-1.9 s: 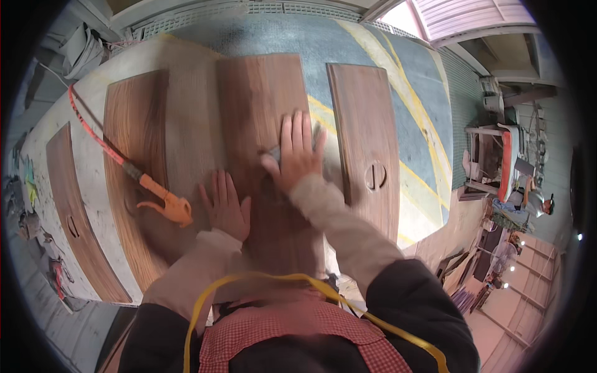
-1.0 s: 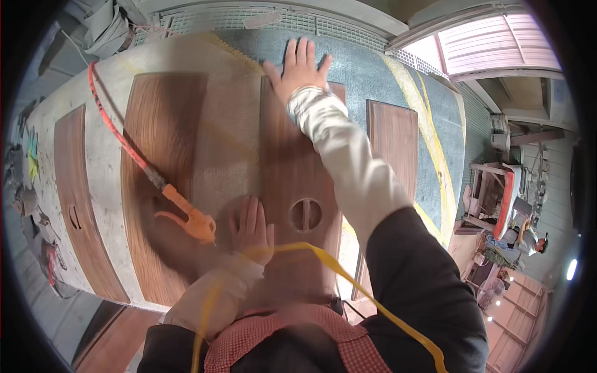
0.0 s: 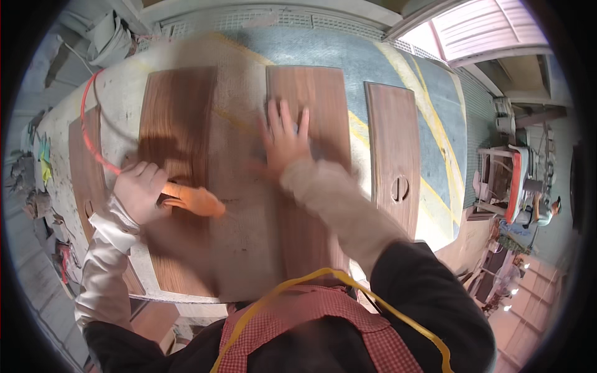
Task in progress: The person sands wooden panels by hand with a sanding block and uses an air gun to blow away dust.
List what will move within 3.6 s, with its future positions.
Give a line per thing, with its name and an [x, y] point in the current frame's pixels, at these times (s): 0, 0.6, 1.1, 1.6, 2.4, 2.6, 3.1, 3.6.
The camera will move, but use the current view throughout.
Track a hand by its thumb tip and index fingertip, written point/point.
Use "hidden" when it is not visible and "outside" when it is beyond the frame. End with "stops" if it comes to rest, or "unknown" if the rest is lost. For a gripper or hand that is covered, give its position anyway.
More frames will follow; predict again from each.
blue-grey sanding block: [287, 131] [342, 269] [335, 249] [321, 167] [311, 194] [315, 136] [328, 167] [350, 124]
orange air gun with hose: [191, 200] [221, 245] [232, 252] [290, 284] stops
left hand: [167, 200]/[161, 178] [189, 243]/[181, 232] [215, 255]/[202, 240] [281, 279]/[289, 254] [283, 283]/[286, 259] [284, 283]/[289, 259] [282, 282]/[283, 259] [283, 280]/[288, 258]
right hand: [250, 160]/[262, 116] [315, 285]/[345, 258] [338, 253]/[345, 233] [307, 185]/[301, 161] [297, 202]/[286, 187] [294, 155]/[289, 136] [315, 178]/[303, 160] [334, 138]/[330, 118]

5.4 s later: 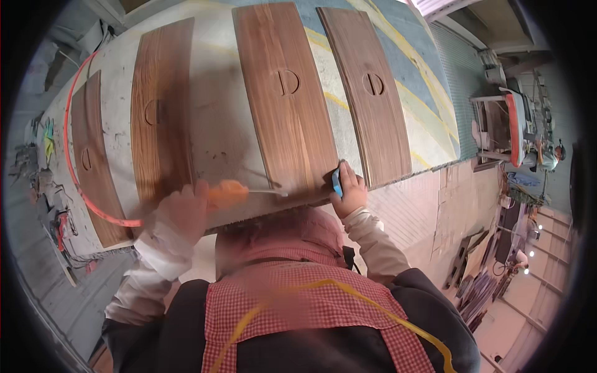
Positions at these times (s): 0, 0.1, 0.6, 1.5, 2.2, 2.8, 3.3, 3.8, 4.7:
blue-grey sanding block: [339, 182] [339, 182] [320, 195] [287, 177] [290, 202] [340, 188] [337, 180] [332, 184] [328, 178]
orange air gun with hose: [224, 195] [206, 190] [208, 181] [284, 135] [286, 139] [289, 141] [292, 141] [187, 74] [110, 176]
left hand: [193, 193]/[189, 182] [185, 199]/[181, 184] [192, 188]/[185, 165] [263, 146]/[266, 114] [260, 150]/[263, 110] [256, 151]/[261, 113] [263, 154]/[263, 119] [172, 99]/[161, 82] [108, 167]/[110, 158]
right hand: [332, 192]/[343, 162] [333, 194]/[344, 164] [321, 205]/[327, 177] [274, 193]/[266, 172] [275, 221]/[278, 198] [326, 193]/[336, 175] [320, 182]/[332, 161] [316, 197]/[329, 170] [318, 188]/[340, 158]

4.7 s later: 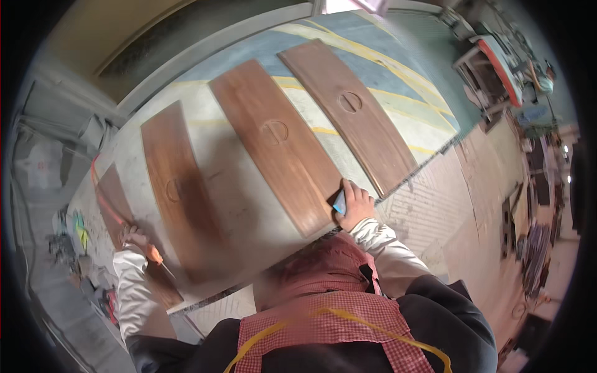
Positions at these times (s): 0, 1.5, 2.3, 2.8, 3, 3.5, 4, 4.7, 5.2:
blue-grey sanding block: [342, 201] [366, 185] [359, 115] [308, 54] [308, 56] [279, 58] [269, 65] [346, 134] [283, 72]
orange air gun with hose: [151, 252] hidden [150, 236] stops
left hand: [147, 246]/[147, 238] [352, 125]/[338, 103] [318, 114]/[290, 100] [334, 121]/[308, 97] [333, 120]/[305, 97] [337, 116]/[311, 92] [337, 118]/[311, 94] [353, 137]/[342, 127] [298, 70]/[278, 57]
right hand: [337, 213]/[346, 180] [347, 183]/[365, 161] [347, 116]/[354, 93] [299, 52]/[305, 38] [299, 56]/[304, 39] [268, 57]/[271, 43] [261, 64]/[257, 49] [352, 133]/[345, 135] [358, 130]/[354, 105]

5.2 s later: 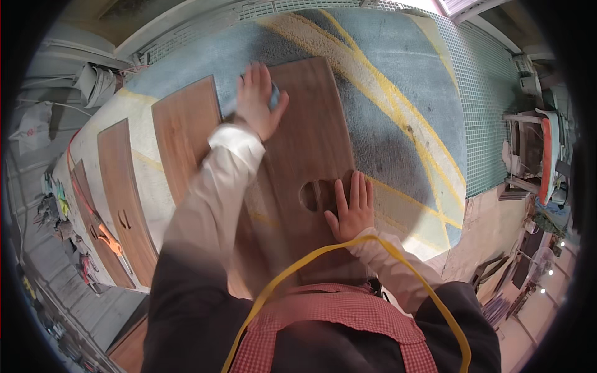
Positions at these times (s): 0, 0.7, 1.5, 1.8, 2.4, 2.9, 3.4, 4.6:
blue-grey sanding block: [261, 95] [314, 278] [278, 146] [249, 57] [286, 67] [284, 41] [300, 95] [342, 233]
left hand: [285, 96]/[263, 67] [331, 295]/[332, 270] [308, 146]/[289, 112] [276, 58]/[254, 37] [311, 75]/[293, 45] [307, 43]/[288, 21] [332, 110]/[329, 74] [362, 254]/[379, 235]
right hand: [328, 214]/[340, 181] [334, 188]/[340, 163] [341, 203]/[361, 179] [335, 204]/[357, 178] unknown

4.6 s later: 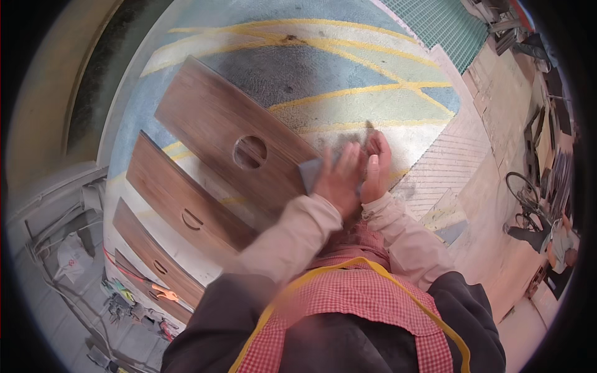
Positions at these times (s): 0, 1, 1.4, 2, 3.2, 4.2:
blue-grey sanding block: [322, 174] [321, 195] [246, 164] [313, 191] [313, 172] [241, 175]
left hand: [358, 183]/[360, 153] [361, 196]/[345, 166] [276, 145]/[245, 129] [344, 195]/[331, 164] [342, 164]/[339, 138] [266, 163]/[235, 145]
right hand: [360, 166]/[371, 140] [404, 188]/[399, 166] [371, 195]/[379, 160] [354, 175]/[359, 150] [426, 203]/[412, 181] [301, 184]/[302, 151]

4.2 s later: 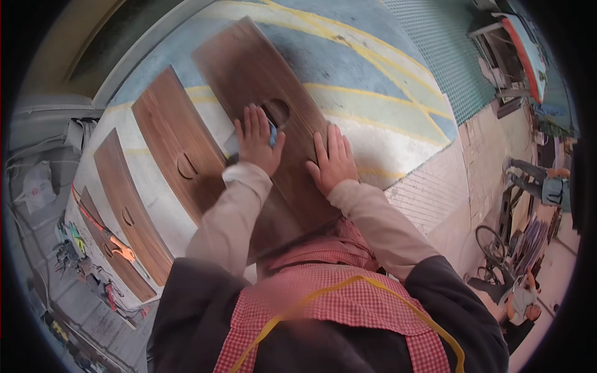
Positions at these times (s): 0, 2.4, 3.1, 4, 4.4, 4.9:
blue-grey sanding block: [254, 138] hidden [338, 162] [325, 114] [368, 169] [353, 179]
left hand: [281, 135]/[260, 108] [282, 200]/[280, 192] [274, 148]/[242, 137] [184, 228]/[171, 218] [135, 236]/[129, 223] [129, 239]/[118, 235]
right hand: [308, 163]/[319, 133] [333, 252]/[345, 214] [318, 179]/[330, 143] [322, 122]/[320, 90] [365, 181]/[385, 157] [343, 189]/[368, 164]

